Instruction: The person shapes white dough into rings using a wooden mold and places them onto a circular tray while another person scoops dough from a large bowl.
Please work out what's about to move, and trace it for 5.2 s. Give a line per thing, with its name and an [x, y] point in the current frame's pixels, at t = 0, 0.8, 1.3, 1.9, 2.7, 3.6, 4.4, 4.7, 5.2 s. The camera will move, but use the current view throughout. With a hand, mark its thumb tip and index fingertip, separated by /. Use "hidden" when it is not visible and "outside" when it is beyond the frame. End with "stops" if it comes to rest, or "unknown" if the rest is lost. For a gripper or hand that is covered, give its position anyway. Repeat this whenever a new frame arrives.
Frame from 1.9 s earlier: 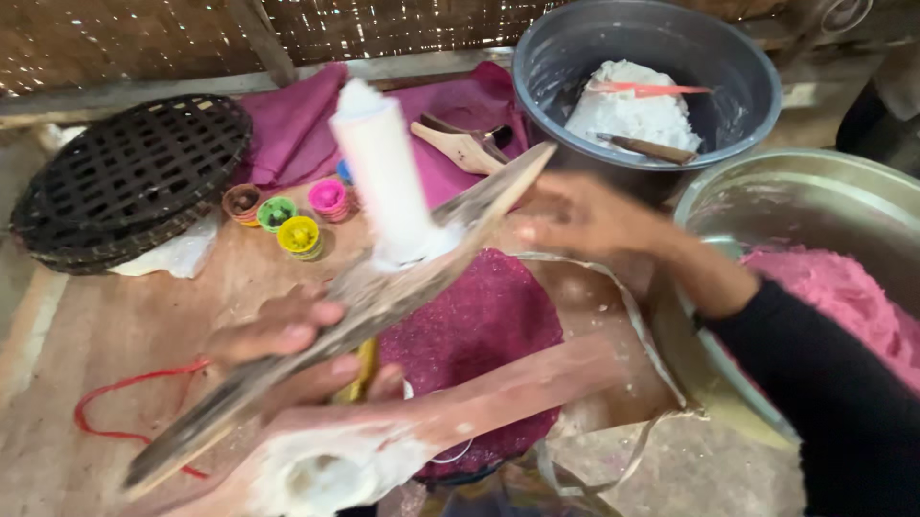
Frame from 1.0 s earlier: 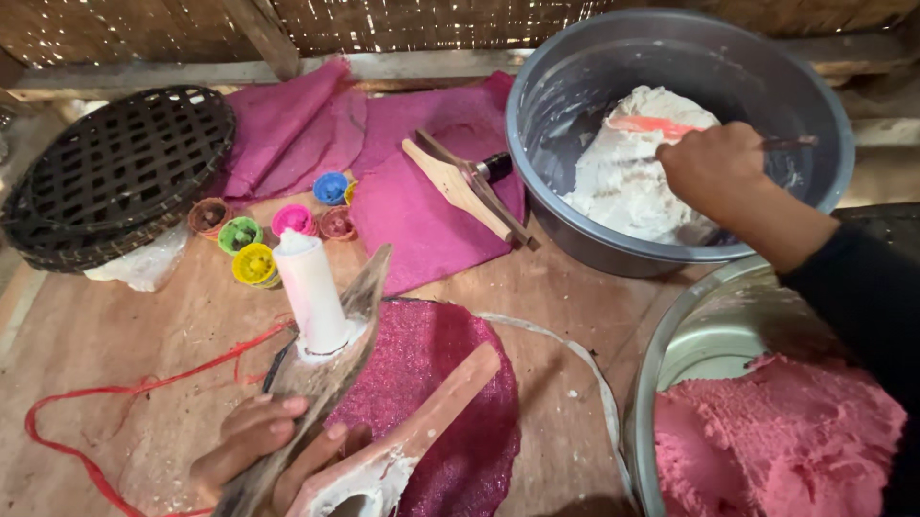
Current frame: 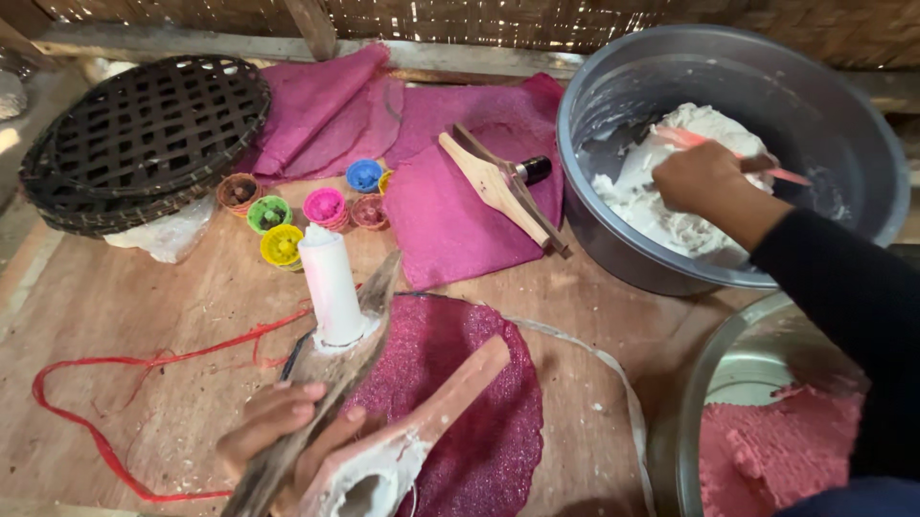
wooden press plunger with white piston: [336, 362] [288, 348] [258, 346] [198, 327] [144, 377] [537, 494] [446, 477] [601, 466] [652, 490]
wooden press mold with brass tube: [374, 477] [354, 403] [330, 472] [257, 377] outside [314, 450] [371, 498] [525, 436] [593, 451]
wooden-handled dough knife: [712, 172] [629, 376] [498, 467] outside [691, 267] [626, 352] hidden hidden hidden
round tray lined with magenta cloth: [431, 405] [431, 405] [431, 405] [431, 405] [431, 405] [431, 405] [431, 405] [431, 405] [444, 429]
left hand: [376, 422]/[349, 412] [403, 394]/[359, 372] [353, 406]/[325, 392] [322, 403]/[311, 356] [175, 464]/[150, 404] [344, 467]/[329, 437] outside/[380, 507] [265, 451]/[228, 407] [298, 426]/[296, 409]
right hand: [675, 191]/[678, 189] [685, 403]/[655, 375] [543, 490]/[549, 442] outside [724, 307]/[754, 300] outside/[494, 490] outside/[449, 508] outside/[518, 504] outside/[581, 487]

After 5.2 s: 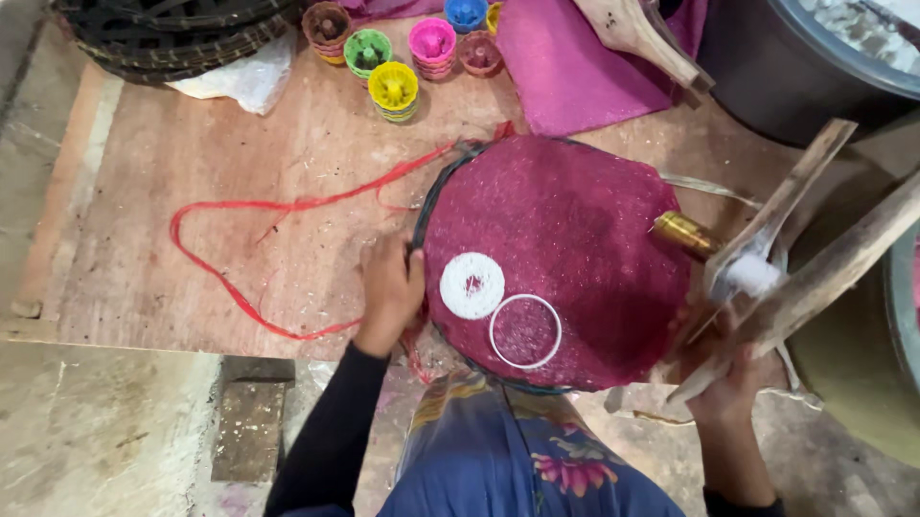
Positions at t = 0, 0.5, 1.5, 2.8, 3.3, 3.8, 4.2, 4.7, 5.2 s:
wooden press plunger with white piston: [805, 287] [710, 286] [532, 296] [509, 297] [583, 254] [454, 239] [446, 242] [558, 242] [737, 218]
wooden press mold with brass tube: [736, 261] [634, 274] [489, 317] [483, 325] [543, 281] [424, 284] [421, 286] [519, 275] [669, 251]
thin white shaping ring: [525, 332] [525, 332] [525, 332] [525, 332] [525, 332] [486, 316] [553, 319] [460, 304] [460, 304]
left hand: [417, 256]/[412, 240] [487, 144]/[437, 77] [347, 193]/[390, 232] [362, 215]/[383, 237] [447, 260]/[485, 190] [488, 285]/[461, 231] [480, 286]/[450, 234] [547, 304]/[538, 262] [525, 390]/[533, 374]
right hand: [757, 348]/[709, 299] [709, 409]/[698, 329] [621, 338]/[627, 341] [561, 334]/[602, 349] [640, 335]/[629, 320] [511, 353]/[512, 287] [553, 359]/[575, 280] [615, 361]/[599, 314] [682, 344]/[671, 320]

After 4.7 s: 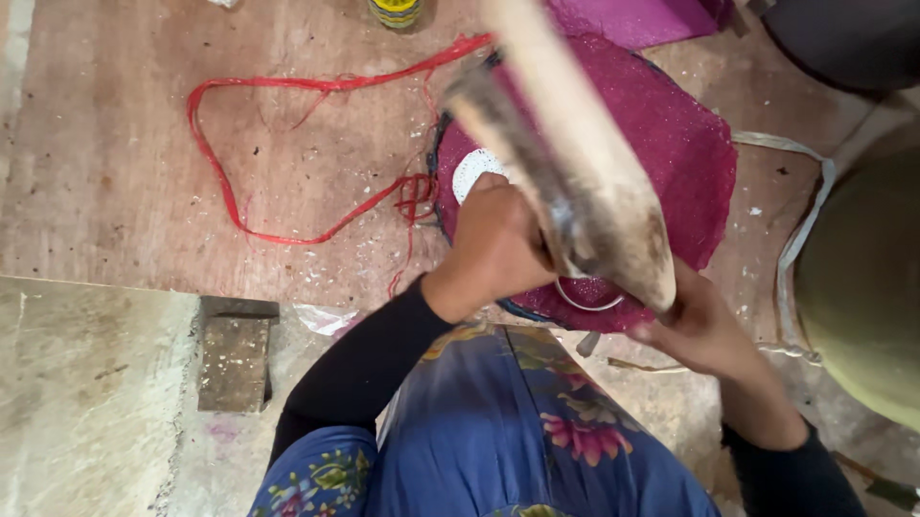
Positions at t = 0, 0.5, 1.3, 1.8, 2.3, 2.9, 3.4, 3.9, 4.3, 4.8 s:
wooden press plunger with white piston: [604, 180] [804, 162] [624, 156] [506, 183] [483, 199] [480, 182] [513, 169] [535, 134] [356, 188] [321, 210]
wooden press mold with brass tube: [553, 215] [716, 195] [568, 181] [481, 225] [454, 235] [458, 223] [475, 195] [500, 166] [351, 246] [317, 263]
thin white shaping ring: [589, 280] [589, 280] [589, 280] [589, 280] [589, 280] [589, 280] [589, 280] [589, 280] [589, 280] [480, 239]
round tray lined with magenta cloth: [586, 180] [586, 187] [512, 149] stops
left hand: [583, 251]/[578, 201] [541, 336]/[550, 320] [418, 113]/[359, 21] [251, 66]/[342, 119] [254, 117]/[320, 162] [276, 111]/[328, 160] [447, 156]/[441, 122] [446, 231]/[440, 199] [425, 211]/[388, 162] [379, 223]/[339, 191]
right hand: [650, 315]/[630, 262] [718, 298]/[702, 269] [663, 289]/[632, 258] [608, 222]/[608, 259] [559, 231]/[607, 258] [557, 228]/[600, 221] [578, 223]/[595, 212] [585, 203]/[589, 186] [519, 201]/[492, 198] [473, 210]/[467, 189]

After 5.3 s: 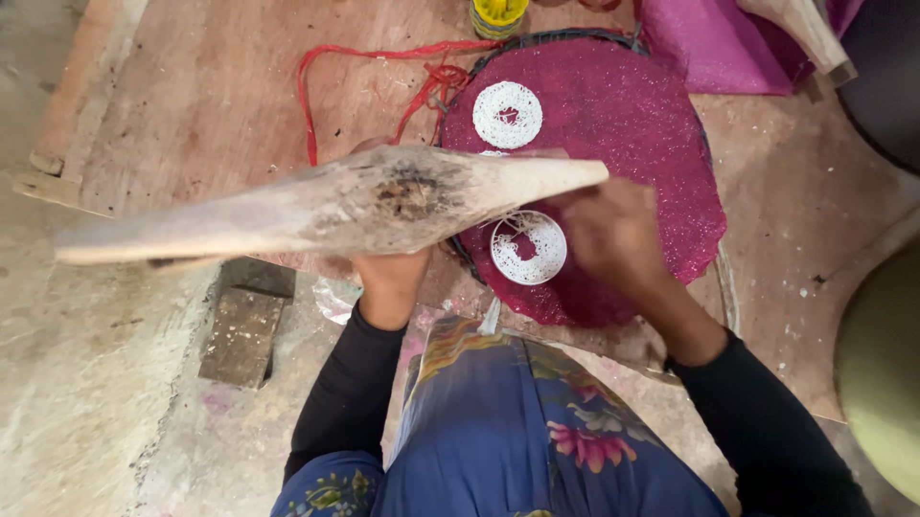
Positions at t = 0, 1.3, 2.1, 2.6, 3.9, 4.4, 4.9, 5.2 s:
wooden press plunger with white piston: [381, 198] outside outside outside outside outside outside outside
wooden press mold with brass tube: [359, 251] [617, 289] [799, 225] [880, 210] [754, 94] [714, 39] outside outside
wooden-handled dough knife: hidden hidden outside outside outside outside [917, 210] outside
left hand: [444, 201]/[399, 159] [644, 350]/[685, 286] [808, 140]/[827, 117] [886, 132]/[897, 108] [814, 38]/outside [879, 7]/outside outside outside
right hand: [571, 213]/[563, 209] [898, 207]/outside outside outside [821, 209]/[826, 170] outside [848, 252]/[878, 206] outside

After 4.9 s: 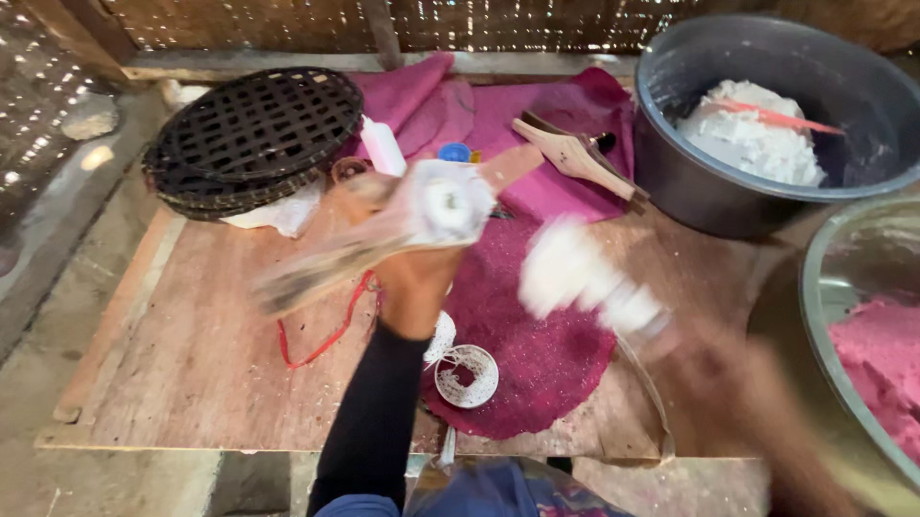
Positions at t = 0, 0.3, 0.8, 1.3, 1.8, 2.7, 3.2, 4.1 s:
wooden press plunger with white piston: [385, 169] [451, 218] [497, 375] [687, 314] [588, 389] [516, 335] [497, 362] [546, 307]
wooden press mold with brass tube: [438, 208] [315, 268] [375, 288] [499, 356] [531, 423] [493, 379] [474, 396] [506, 343]
wooden-handled dough knife: [647, 319] [806, 120] [793, 172] [793, 172] hidden hidden hidden hidden
left hand: [397, 186]/[428, 155] [376, 257]/[359, 218] [418, 322]/[436, 279] [527, 368]/[515, 334] [551, 466]/[537, 431] [348, 279]/[410, 271] [354, 293]/[385, 302] [521, 374]/[518, 341]
right hand: [668, 354]/[666, 319] [814, 113]/[859, 110] [548, 335]/[444, 382] [678, 384]/[679, 296] [578, 474]/[599, 357] [617, 369]/[597, 396] [580, 395]/[604, 418] [618, 365]/[584, 398]

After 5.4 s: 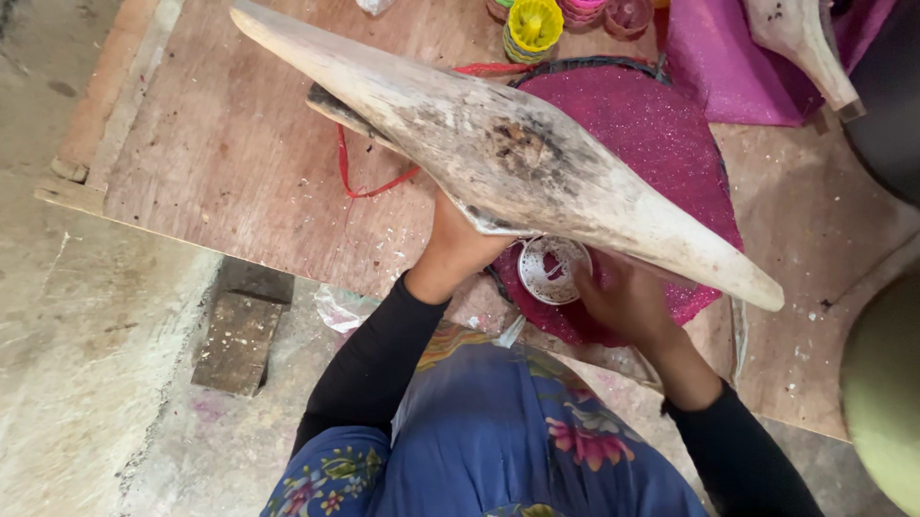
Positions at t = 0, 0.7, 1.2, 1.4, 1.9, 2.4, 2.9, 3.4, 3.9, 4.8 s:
wooden press plunger with white piston: [510, 158] [513, 156] [497, 144] [498, 141] [500, 136] [501, 136] [464, 132] [732, 201] [909, 111] [896, 331]
wooden press mold with brass tube: [474, 213] [477, 208] [468, 203] [468, 200] [472, 200] [475, 197] [452, 193] [628, 234] [825, 107] [833, 293]
thin white shaping ring: [553, 269] [548, 268] [558, 268] [557, 267] [572, 267] [583, 263] [702, 269] [733, 287] [787, 321] [787, 321]
left hand: [543, 220]/[517, 161] [542, 220]/[509, 157] [531, 208]/[496, 149] [537, 209]/[504, 149] [540, 205]/[502, 149] [540, 205]/[503, 145] [517, 198]/[485, 148] [626, 269]/[622, 201] [490, 248]/[464, 214] [555, 116]/[535, 103]
right hand: [571, 271]/[575, 237] [527, 251]/[529, 239] [553, 247]/[556, 235] [555, 247]/[553, 233] [562, 301]/[577, 239] [553, 310]/[577, 226] [629, 314]/[670, 233] [658, 358]/[638, 301] [781, 192]/[773, 167] [754, 343]/[756, 322]

